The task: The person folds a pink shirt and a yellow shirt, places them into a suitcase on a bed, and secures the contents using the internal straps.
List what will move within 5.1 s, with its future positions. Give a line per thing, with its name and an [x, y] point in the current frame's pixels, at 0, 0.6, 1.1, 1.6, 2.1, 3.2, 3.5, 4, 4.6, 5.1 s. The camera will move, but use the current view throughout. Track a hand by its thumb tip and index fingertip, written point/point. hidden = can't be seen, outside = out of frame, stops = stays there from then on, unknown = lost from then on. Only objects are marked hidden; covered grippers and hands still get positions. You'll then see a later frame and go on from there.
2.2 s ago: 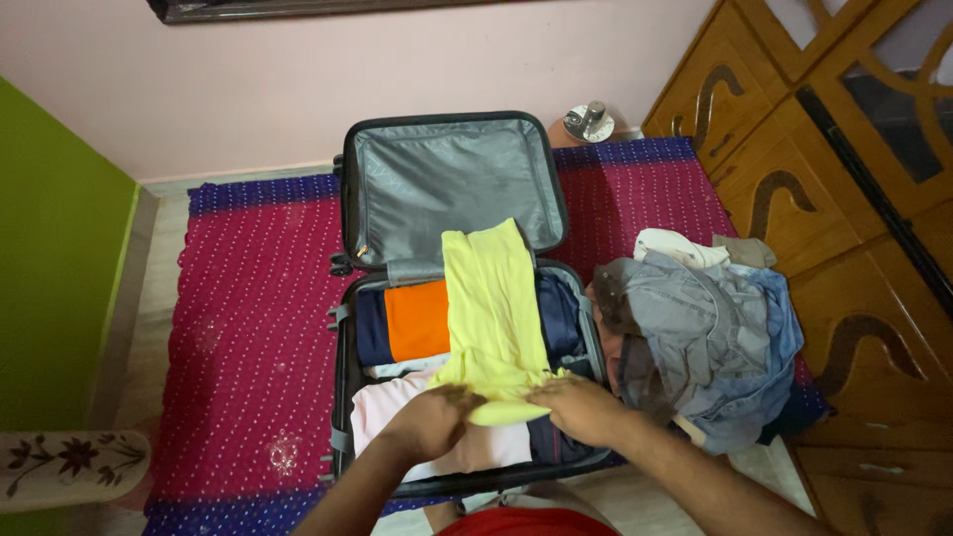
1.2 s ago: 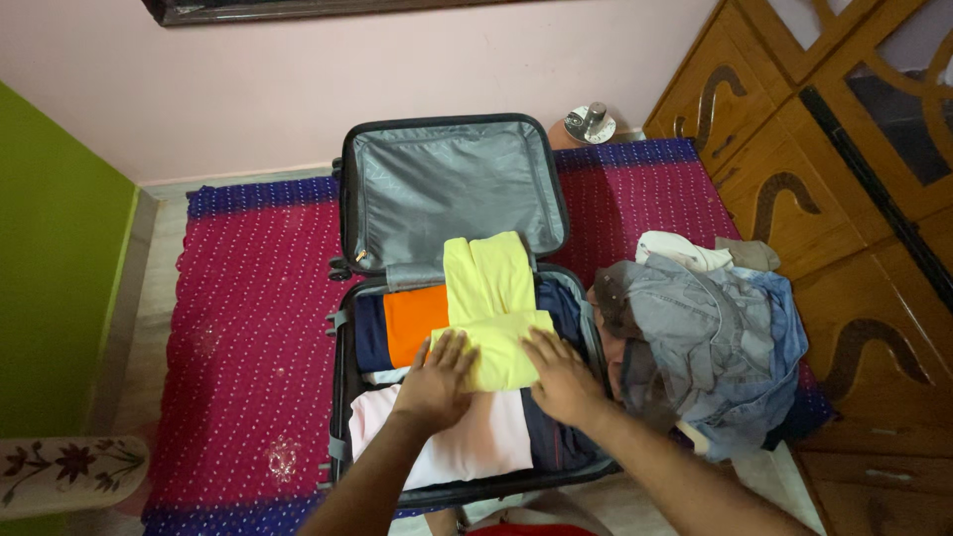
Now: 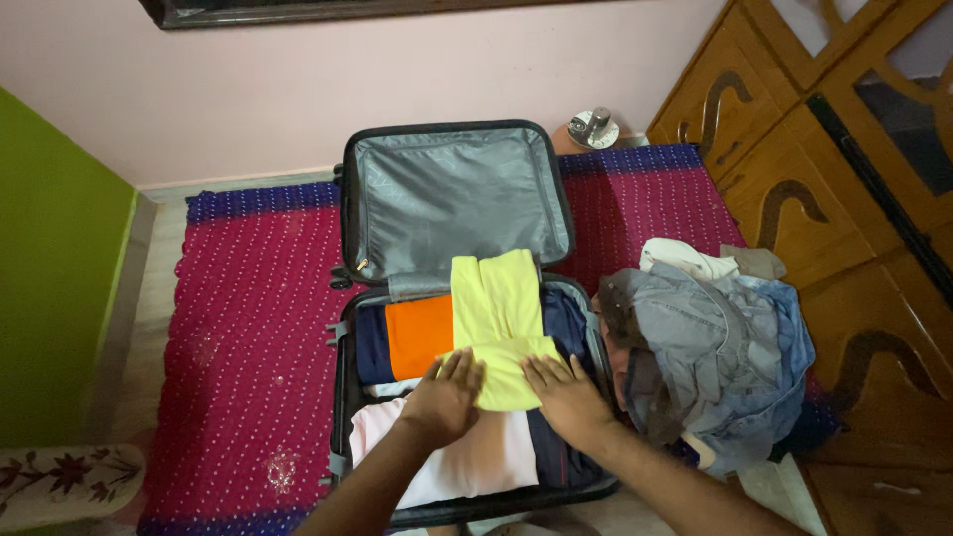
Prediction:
yellow shirt: [497, 335] [499, 365] [496, 350] [497, 349] [495, 353] [521, 344] [528, 323] [537, 325] [525, 334] [524, 333]
left hand: [473, 411]/[476, 361] [476, 441]/[474, 412] [458, 337]/[437, 308] [476, 359]/[431, 343] [463, 350]/[453, 349] [494, 342]/[483, 325] [498, 323]/[462, 283] [536, 339]/[526, 287] [526, 355]/[506, 296] [522, 356]/[502, 297]
right hand: [545, 403]/[527, 362] [555, 433]/[534, 402] [540, 333]/[533, 316] [540, 357]/[568, 333] [531, 359]/[538, 363] [563, 335]/[562, 322] [565, 318]/[590, 289] [552, 326]/[568, 288] [533, 344]/[551, 296] [531, 342]/[549, 294]

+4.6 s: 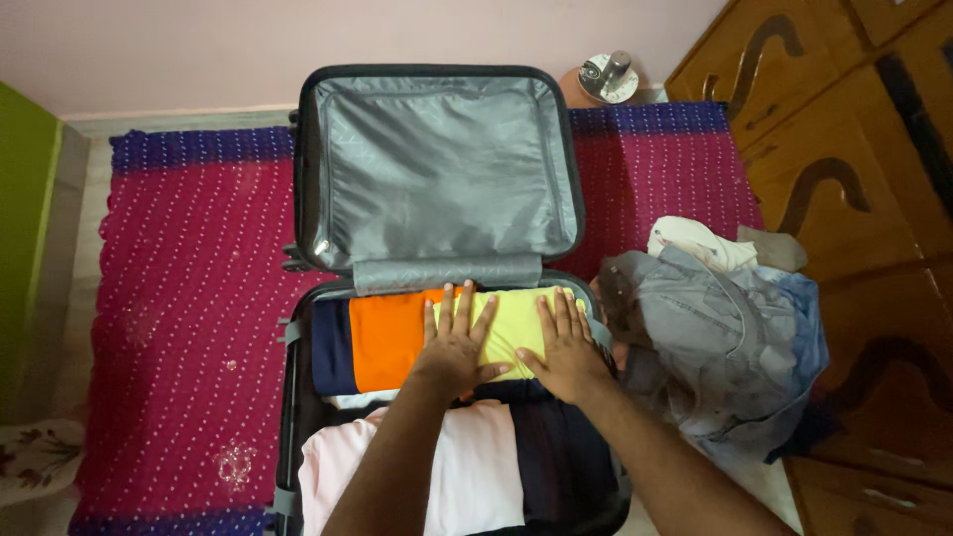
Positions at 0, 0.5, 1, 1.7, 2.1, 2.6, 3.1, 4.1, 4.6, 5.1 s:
grey buckle strap: [292, 331] [292, 331] [292, 331] [292, 331] [292, 331] [292, 331] [292, 331] [196, 400] [258, 402] [281, 411]
grey buckle strap: [600, 332] [600, 332] [600, 332] [600, 332] [600, 332] [600, 332] [600, 332] [648, 384] [642, 389] [612, 403]
left hand: [510, 368]/[492, 295] [505, 368]/[487, 295] [507, 365]/[489, 294] [506, 364]/[490, 292] [505, 375]/[479, 308] [393, 371]/[347, 330] [262, 387]/[232, 417] [188, 375]/[149, 385] [222, 363]/[248, 350] [261, 389]/[291, 374]
right hand: [519, 352]/[544, 296] [516, 348]/[542, 294] [518, 350]/[542, 294] [529, 367]/[552, 315] [520, 375]/[543, 320] [567, 366]/[599, 336] [605, 349]/[609, 353] [647, 341]/[645, 341] [645, 346]/[639, 338] [604, 379]/[599, 356]

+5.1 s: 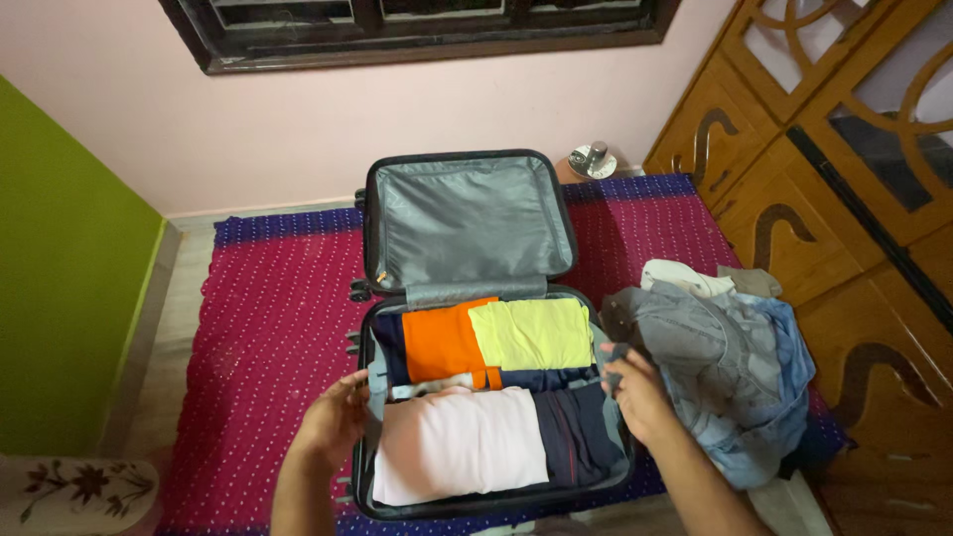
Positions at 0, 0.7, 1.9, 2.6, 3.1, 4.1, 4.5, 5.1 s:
grey buckle strap: [375, 384] [405, 389] [413, 385] [466, 367] [473, 373] [469, 377] [468, 378] [468, 384]
grey buckle strap: [614, 365] [580, 381] [573, 378] [551, 363] [540, 363] [538, 363] [539, 364] [542, 375]
left hand: [353, 381]/[373, 374] [401, 395]/[399, 386] [419, 395]/[421, 392] [477, 376]/[474, 379] [491, 386]/[492, 385] [485, 382]/[486, 382] [482, 380]/[484, 378] [487, 394]/[485, 388]
right hand: [610, 366]/[605, 350] [579, 381]/[575, 374] [573, 379]/[575, 371] [545, 367]/[537, 361] [512, 375]/[500, 371] [506, 374]/[490, 373] [518, 380]/[497, 372] [520, 396]/[508, 372]

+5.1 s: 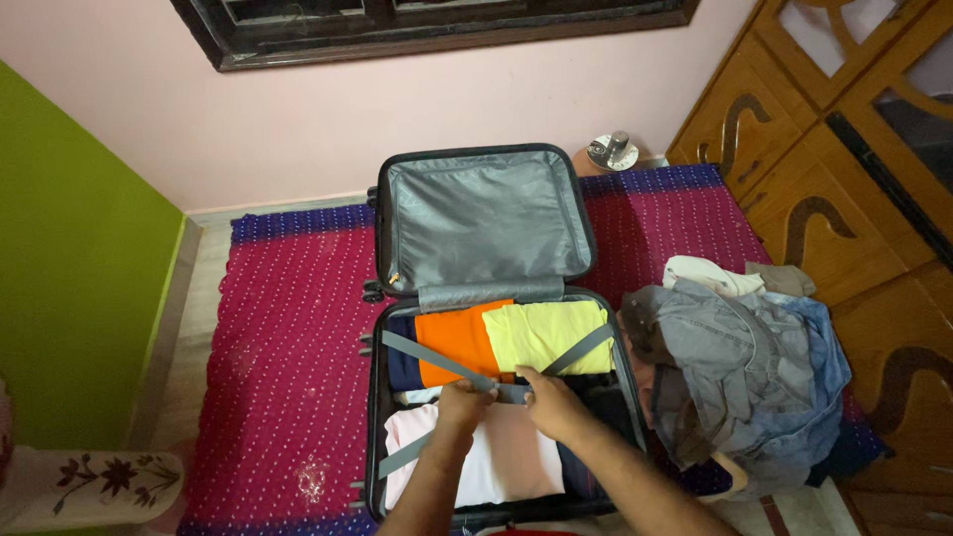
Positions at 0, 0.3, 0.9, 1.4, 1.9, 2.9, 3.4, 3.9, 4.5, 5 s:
grey buckle strap: [476, 381] [470, 387] [441, 374] stops
left hand: [495, 392]/[493, 385] [492, 410]/[474, 396] [500, 477]/[486, 403] [499, 478]/[483, 403] [499, 478]/[484, 404] [493, 468]/[480, 398] [508, 393]/[479, 345] [511, 355]/[477, 308] [436, 261]/[413, 240] [451, 269]/[438, 251]
right hand: [529, 395]/[517, 370] [524, 421]/[531, 377] [511, 495]/[519, 410] [517, 505]/[518, 411] [515, 503]/[519, 410] [529, 481]/[512, 407] [502, 352]/[502, 323] [490, 346]/[495, 299] [486, 343]/[493, 293] [448, 252]/[452, 250]

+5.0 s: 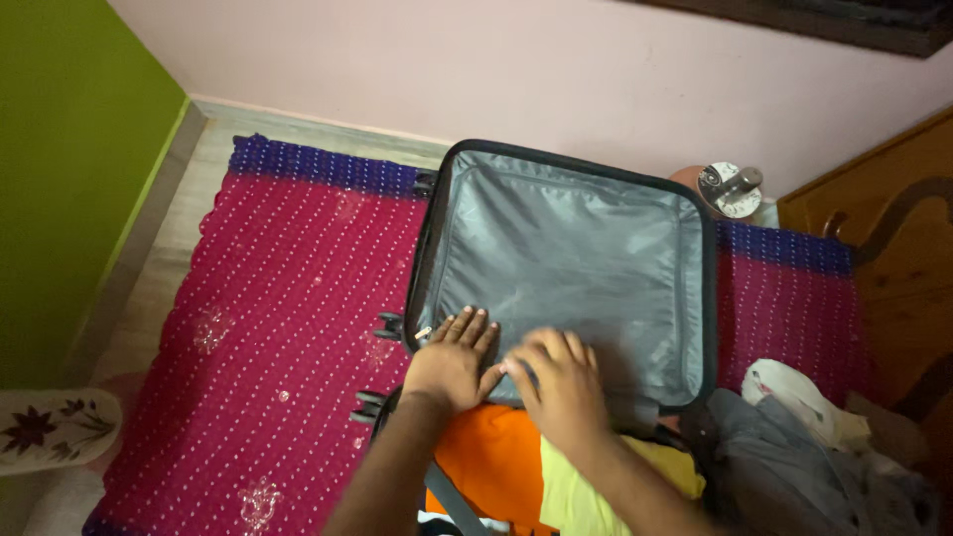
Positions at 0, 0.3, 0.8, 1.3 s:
metal zipper pull: [423, 332] [421, 324] [423, 302] [424, 283]
left hand: [503, 367]/[490, 322] [496, 368]/[471, 359] [491, 368]/[481, 344] [486, 365]/[471, 320]
right hand: [511, 369]/[518, 360] [422, 332]/[423, 315] [415, 320]/[420, 312] [418, 282]/[426, 281]

